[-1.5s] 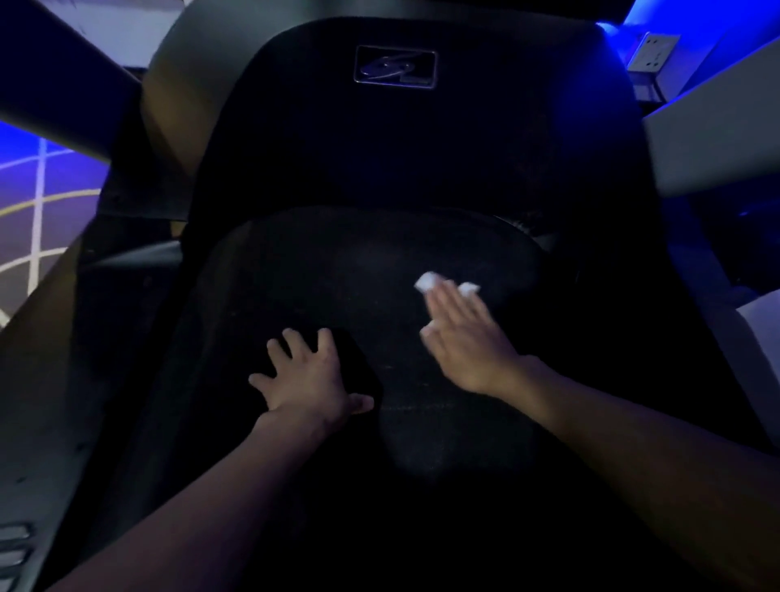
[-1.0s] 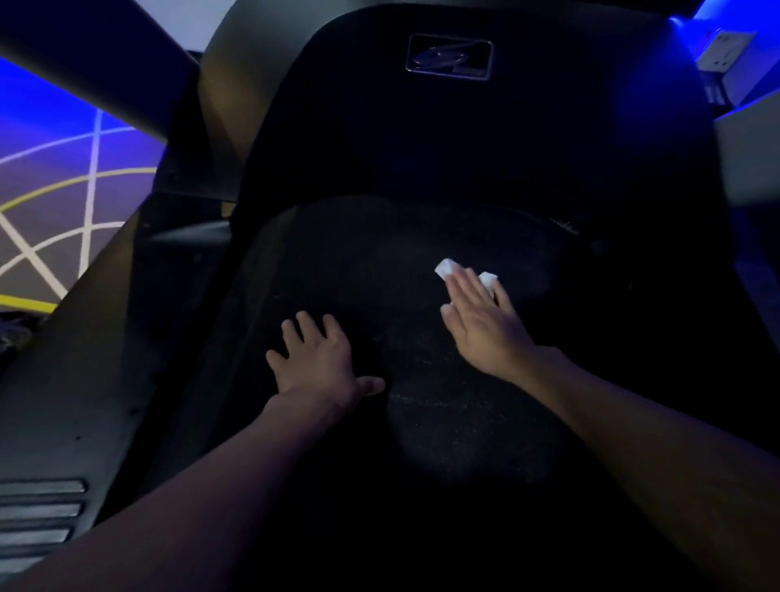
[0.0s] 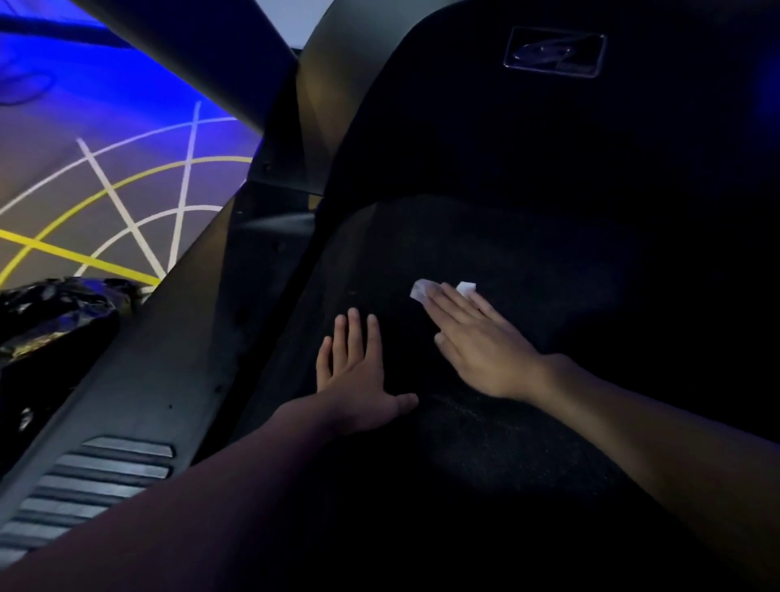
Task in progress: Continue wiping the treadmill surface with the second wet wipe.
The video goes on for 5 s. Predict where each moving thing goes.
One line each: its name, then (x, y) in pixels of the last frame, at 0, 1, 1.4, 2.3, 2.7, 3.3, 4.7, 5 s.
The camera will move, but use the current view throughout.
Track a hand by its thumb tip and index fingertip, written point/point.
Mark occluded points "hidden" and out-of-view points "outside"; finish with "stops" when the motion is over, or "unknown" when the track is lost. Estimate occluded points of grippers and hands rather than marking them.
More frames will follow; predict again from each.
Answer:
white wet wipe: (429, 292) (387, 256) (339, 275) (367, 289) (405, 286) (430, 294) (510, 339) (538, 352)
left hand: (416, 395)/(371, 311) (373, 409)/(321, 331) (353, 401)/(324, 327) (351, 400)/(325, 332) (393, 412)/(321, 340) (389, 415)/(323, 340) (496, 451)/(442, 352) (487, 455)/(450, 357)
right hand: (440, 329)/(428, 284) (374, 291)/(378, 250) (324, 315)/(313, 280) (379, 328)/(362, 284) (399, 334)/(393, 286) (420, 340)/(417, 294) (515, 389)/(507, 336) (541, 407)/(535, 353)

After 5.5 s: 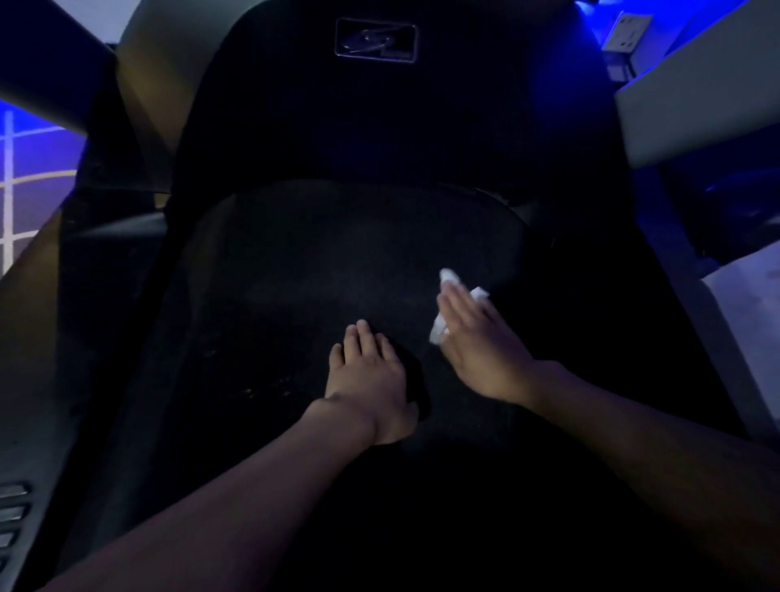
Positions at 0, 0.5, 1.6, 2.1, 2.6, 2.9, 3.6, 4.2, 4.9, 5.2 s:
white wet wipe: (453, 293) (514, 294) (458, 329) (454, 308) (398, 320) (378, 324) (356, 300) (304, 292) (211, 334) (178, 336)
left hand: (416, 408)/(380, 327) (421, 413)/(387, 327) (436, 436)/(406, 342) (379, 423)/(362, 338) (333, 417)/(307, 340) (320, 417)/(282, 343) (262, 408)/(222, 345) (257, 407)/(198, 359) (237, 411)/(171, 369) (220, 417)/(174, 371)
right hand: (444, 334)/(444, 291) (492, 332)/(506, 293) (481, 379)/(461, 324) (468, 362)/(454, 300) (431, 362)/(401, 308) (418, 366)/(381, 314) (377, 346)/(353, 291) (333, 335)/(299, 281) (256, 367)/(203, 322) (212, 366)/(168, 329)

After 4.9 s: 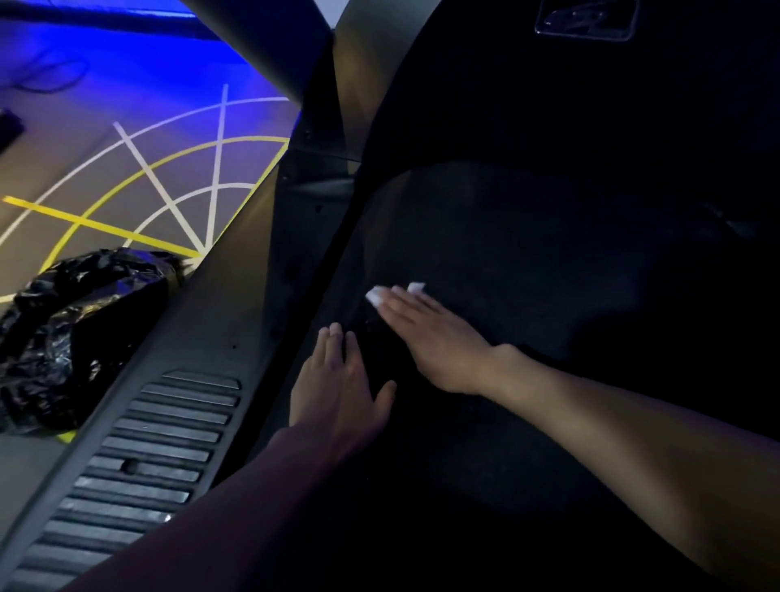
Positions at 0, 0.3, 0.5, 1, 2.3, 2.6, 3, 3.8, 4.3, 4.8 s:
white wet wipe: (383, 295) (355, 291) (372, 265) (354, 273) (426, 304) (453, 313) (468, 329) (528, 353) (592, 385) (703, 385)
left hand: (398, 371)/(346, 319) (381, 372)/(347, 321) (374, 379)/(348, 336) (352, 374)/(353, 343) (425, 426)/(365, 347) (424, 420)/(378, 339) (427, 422)/(410, 342) (511, 461)/(497, 377) (558, 488)/(533, 394) (628, 537)/(601, 404)
right hand: (413, 335)/(379, 283) (377, 325)/(349, 283) (376, 303)/(362, 258) (369, 302)/(348, 264) (451, 356)/(422, 296) (479, 365)/(447, 310) (492, 386)/(462, 330) (559, 411)/(532, 353) (611, 451)/(594, 387) (686, 442)/(700, 381)

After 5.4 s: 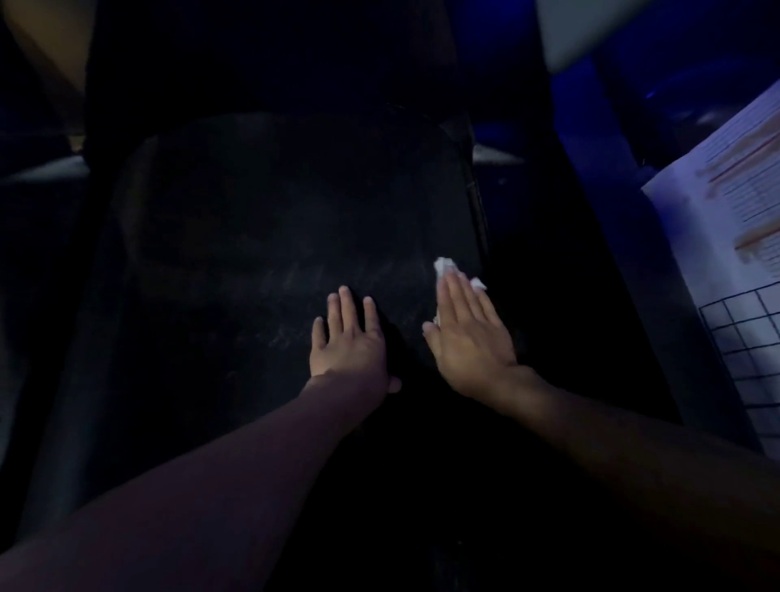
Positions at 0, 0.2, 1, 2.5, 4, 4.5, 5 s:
white wet wipe: (450, 271) (458, 281) (415, 297) (314, 306) (213, 308) (154, 316) (134, 299)
left hand: (393, 379)/(363, 291) (394, 377)/(368, 295) (391, 395)/(350, 319) (269, 396)/(203, 327) (191, 444)/(152, 346) (194, 434)/(99, 375) (191, 438)/(100, 376)
right hand: (428, 324)/(448, 273) (436, 324)/(458, 278) (404, 343)/(408, 293) (321, 357)/(316, 297) (225, 355)/(217, 302) (171, 363)/(161, 308) (139, 340)/(126, 286)

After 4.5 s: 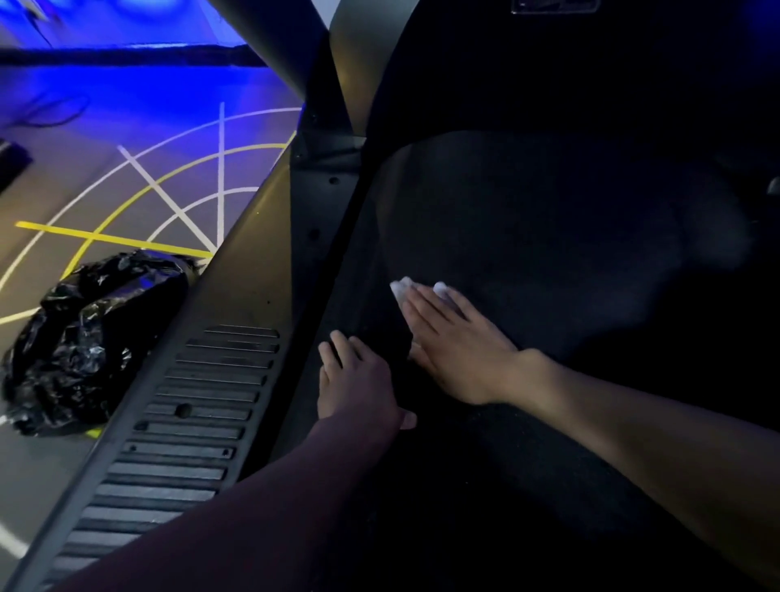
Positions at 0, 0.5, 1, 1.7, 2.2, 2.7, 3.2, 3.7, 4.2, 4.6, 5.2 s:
white wet wipe: (409, 292) (391, 274) (354, 279) (350, 327) (389, 315) (425, 313) (423, 351) (498, 331) (538, 349) (590, 354) (678, 359)
left hand: (414, 415)/(346, 334) (412, 418)/(349, 335) (413, 408)/(342, 361) (392, 402)/(353, 364) (428, 432)/(349, 362) (423, 432)/(350, 358) (418, 426)/(384, 365) (465, 455)/(378, 364) (477, 464)/(467, 368) (542, 485)/(467, 370) (614, 514)/(557, 391)
right hand: (416, 339)/(411, 287) (387, 311)/(385, 262) (350, 319)/(350, 274) (374, 403)/(346, 335) (398, 363)/(382, 313) (431, 357)/(419, 310) (441, 407)/(420, 355) (491, 382)/(486, 324) (536, 398)/(529, 335) (572, 406)/(574, 341) (643, 403)/(658, 344)

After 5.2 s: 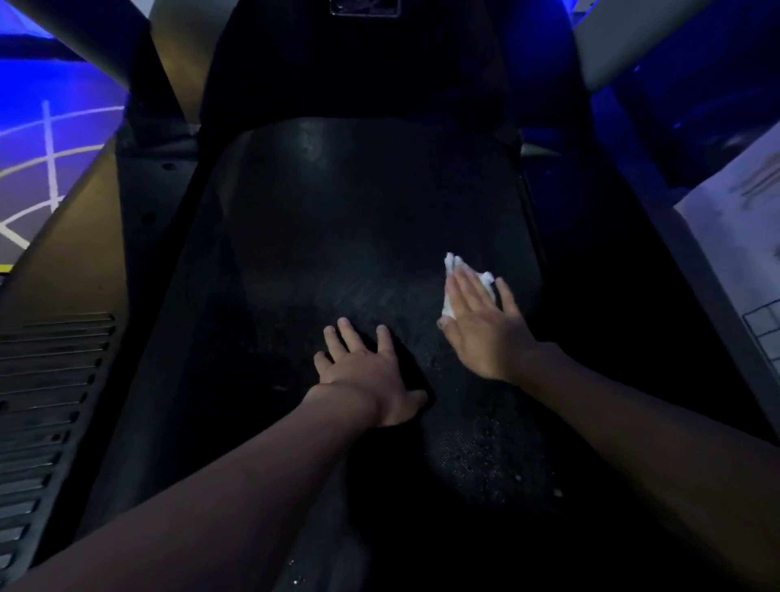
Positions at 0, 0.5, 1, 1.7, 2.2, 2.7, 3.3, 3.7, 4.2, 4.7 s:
white wet wipe: (461, 278) (495, 304) (503, 311) (494, 351) (489, 333) (427, 360) (394, 357) (380, 353) (345, 353) (337, 324)
left hand: (423, 399)/(380, 320) (429, 409)/(378, 322) (419, 408)/(406, 333) (427, 412)/(410, 344) (421, 442)/(392, 346) (385, 437)/(341, 346) (356, 425)/(295, 346) (321, 422)/(281, 345) (292, 429)/(236, 353) (256, 437)/(200, 368)
right hand: (441, 315)/(450, 271) (481, 348)/(483, 297) (494, 346)/(508, 298) (487, 389)/(497, 340) (484, 365)/(493, 319) (427, 404)/(425, 348) (393, 404)/(386, 346) (380, 392)/(370, 338) (343, 397)/(334, 338) (329, 362)/(325, 310)

